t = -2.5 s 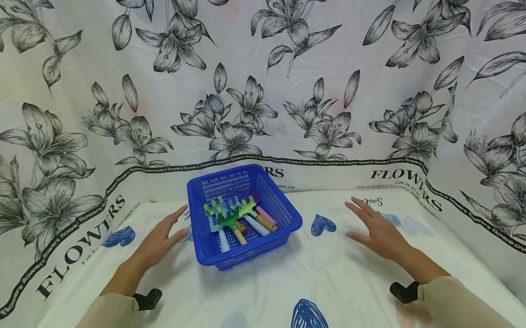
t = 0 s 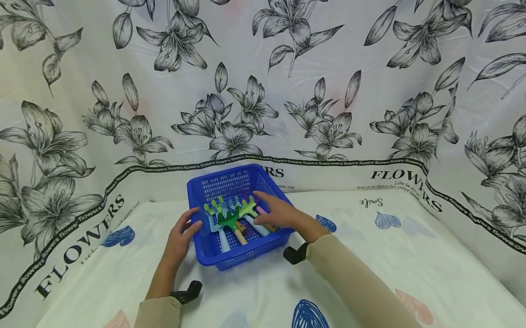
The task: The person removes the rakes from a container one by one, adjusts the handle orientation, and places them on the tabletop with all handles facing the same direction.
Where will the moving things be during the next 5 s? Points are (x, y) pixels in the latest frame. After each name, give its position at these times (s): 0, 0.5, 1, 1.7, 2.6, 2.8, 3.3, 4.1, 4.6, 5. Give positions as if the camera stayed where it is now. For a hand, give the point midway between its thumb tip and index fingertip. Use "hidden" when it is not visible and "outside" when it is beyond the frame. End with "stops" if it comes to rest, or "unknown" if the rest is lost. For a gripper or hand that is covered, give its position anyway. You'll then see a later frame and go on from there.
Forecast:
light green rake with wooden handle: (254, 214) (254, 214) (254, 214) (252, 215) (249, 213) (251, 212) (253, 211) (265, 203) (275, 204) (284, 195)
right hand: (247, 207) (244, 221) (243, 226) (243, 228) (242, 222) (245, 215) (250, 204) (272, 198) (292, 190) (303, 187)

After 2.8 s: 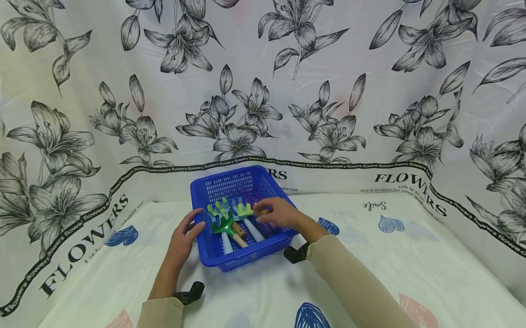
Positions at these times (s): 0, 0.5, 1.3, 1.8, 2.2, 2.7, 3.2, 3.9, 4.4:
light green rake with wooden handle: (255, 213) (256, 213) (269, 205) (280, 206) (290, 197) (298, 189) (311, 191) (315, 205) (312, 207)
right hand: (248, 216) (254, 205) (276, 200) (295, 192) (307, 189) (317, 182) (328, 187) (324, 202) (321, 212)

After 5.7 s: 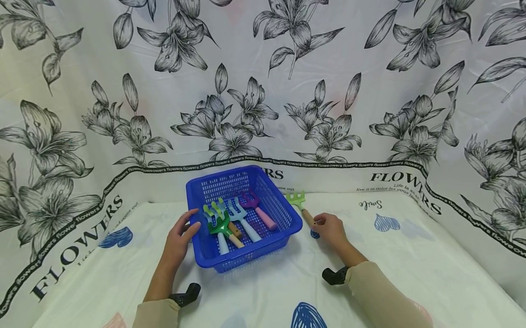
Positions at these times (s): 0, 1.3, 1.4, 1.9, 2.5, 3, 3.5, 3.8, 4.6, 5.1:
right hand: (309, 225) (300, 196) (297, 194) (277, 190) (255, 196) (248, 205) (247, 217) (245, 224) (245, 226) (248, 212)

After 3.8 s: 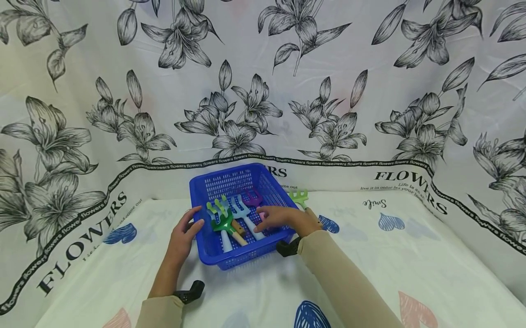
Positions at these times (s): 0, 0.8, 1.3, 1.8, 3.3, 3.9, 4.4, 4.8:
purple rake with pink handle: (261, 209) (259, 209) (261, 205) (262, 201) (274, 178) (300, 180) (323, 191) (334, 197)
right hand: (249, 222) (248, 224) (251, 210) (256, 200) (285, 185) (314, 188) (338, 195) (348, 201)

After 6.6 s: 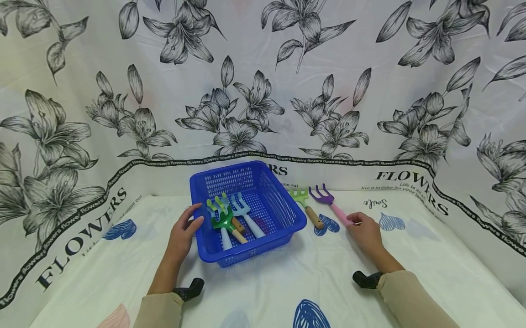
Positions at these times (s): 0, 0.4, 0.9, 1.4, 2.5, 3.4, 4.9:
right hand: (344, 223) (343, 224) (344, 225) (346, 217) (315, 195) (272, 195) (240, 222)

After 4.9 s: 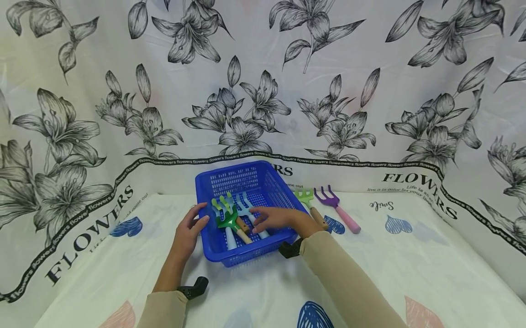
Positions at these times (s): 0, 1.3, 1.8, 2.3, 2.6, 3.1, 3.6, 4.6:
light blue rake: (251, 216) (254, 210) (256, 204) (259, 202) (265, 199) (277, 187) (292, 181) (334, 188)
right hand: (245, 222) (250, 217) (259, 200) (267, 196) (273, 193) (291, 184) (309, 183) (350, 191)

